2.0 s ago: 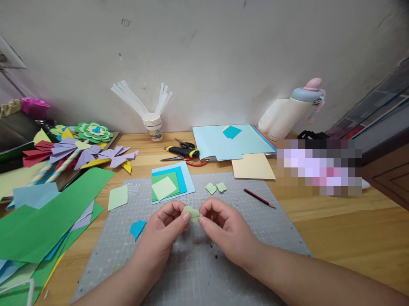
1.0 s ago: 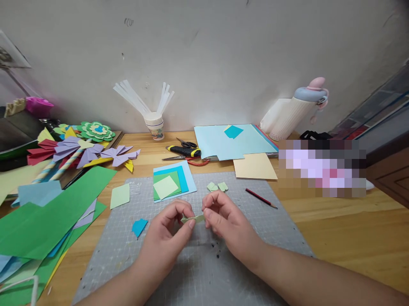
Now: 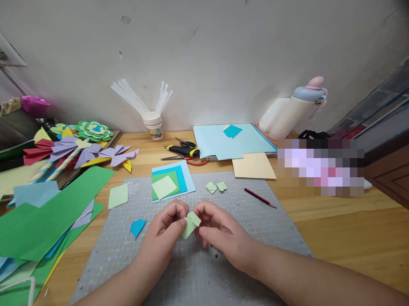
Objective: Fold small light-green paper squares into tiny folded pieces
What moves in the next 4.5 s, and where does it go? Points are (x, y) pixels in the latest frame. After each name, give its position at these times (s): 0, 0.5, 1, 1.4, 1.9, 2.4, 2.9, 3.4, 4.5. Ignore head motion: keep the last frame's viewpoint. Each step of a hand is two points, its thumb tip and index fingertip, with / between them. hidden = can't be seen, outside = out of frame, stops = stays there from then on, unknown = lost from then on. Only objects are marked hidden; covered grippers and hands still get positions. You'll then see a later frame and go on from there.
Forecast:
light-green folded paper piece: (191, 224) (195, 225) (198, 223) (197, 227) (198, 223) (199, 223) (200, 224) (199, 219) (193, 213)
left hand: (188, 220)/(183, 226) (194, 220)/(189, 227) (193, 220)/(192, 227) (193, 225)/(189, 233) (193, 215)/(191, 225) (197, 222)/(194, 225) (199, 223)/(193, 228) (197, 220)/(190, 224) (199, 219)/(190, 224)
right hand: (197, 227)/(196, 226) (194, 225)/(201, 235) (199, 223)/(204, 231) (199, 231)/(205, 241) (200, 218)/(205, 226) (201, 222)/(205, 230) (201, 225)/(204, 233) (199, 219)/(205, 228) (197, 219)/(203, 225)

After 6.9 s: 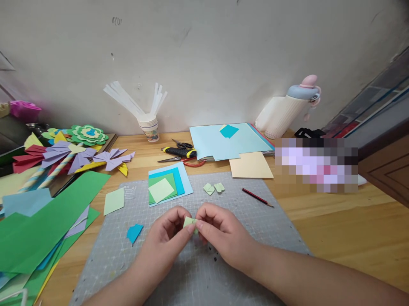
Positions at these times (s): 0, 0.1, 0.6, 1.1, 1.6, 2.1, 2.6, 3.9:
light-green folded paper piece: (191, 224) (191, 223) (191, 221) (190, 220) (190, 224) (188, 222) (192, 223) (193, 233)
right hand: (196, 222)/(202, 231) (196, 221)/(201, 229) (196, 215)/(200, 223) (195, 219)/(201, 226) (197, 219)/(201, 229) (197, 224)/(203, 232) (194, 223)/(202, 231) (194, 229)/(203, 236)

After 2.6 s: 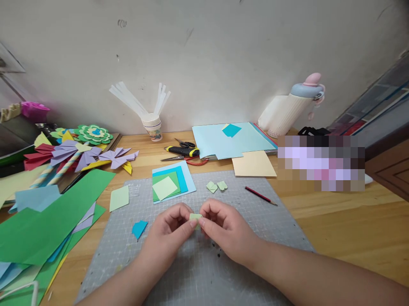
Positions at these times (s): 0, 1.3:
light-green folded paper piece: (196, 219) (197, 229)

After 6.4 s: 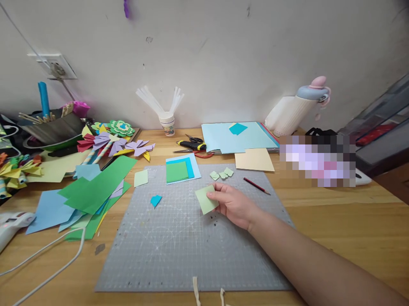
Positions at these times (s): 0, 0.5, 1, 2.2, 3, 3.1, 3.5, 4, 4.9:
light-green paper square: (206, 200) (206, 199) (200, 194) (198, 187) (194, 190) stops
right hand: (207, 193)/(209, 194) (206, 193)/(209, 194) (200, 190)/(198, 188) (196, 187)/(195, 188) (195, 185)/(196, 194) stops

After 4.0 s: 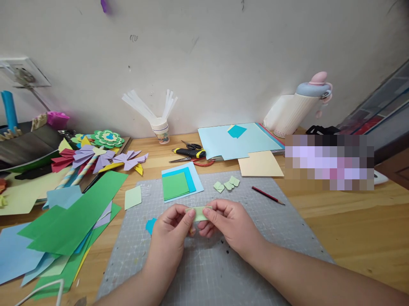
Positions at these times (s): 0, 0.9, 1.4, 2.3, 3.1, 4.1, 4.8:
light-green paper square: (199, 213) (200, 214) (209, 226) (202, 218) (201, 216) (200, 215) (207, 216)
left hand: (196, 210)/(192, 220) (198, 211)/(193, 220) (207, 221)/(202, 234) (199, 215)/(194, 228) (203, 219)/(194, 230) (202, 218)/(194, 228) (204, 223)/(195, 235)
right hand: (202, 208)/(203, 217) (203, 206)/(204, 218) (201, 214)/(210, 225) (203, 212)/(212, 222) (205, 210)/(211, 221) (205, 206)/(208, 213) (209, 212)/(208, 220)

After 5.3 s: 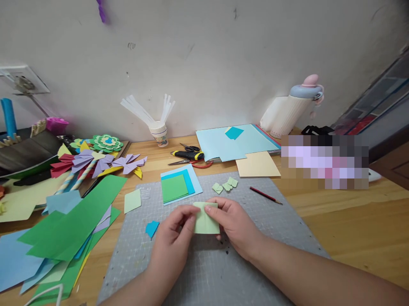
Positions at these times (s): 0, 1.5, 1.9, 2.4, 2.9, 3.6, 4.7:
light-green paper square: (206, 218) (197, 215) (197, 215) (198, 214) (198, 214) (197, 215) (200, 217)
left hand: (194, 217)/(198, 212) (197, 212)/(193, 221) (195, 209)/(191, 221) (195, 210)/(194, 221) (195, 209)/(192, 221) (198, 212)/(192, 220) (201, 219)/(192, 229)
right hand: (204, 205)/(203, 213) (198, 214)/(198, 218) (198, 214)/(198, 218) (199, 210)/(201, 216) (199, 210)/(200, 215) (199, 211)/(199, 218) (205, 217)/(210, 226)

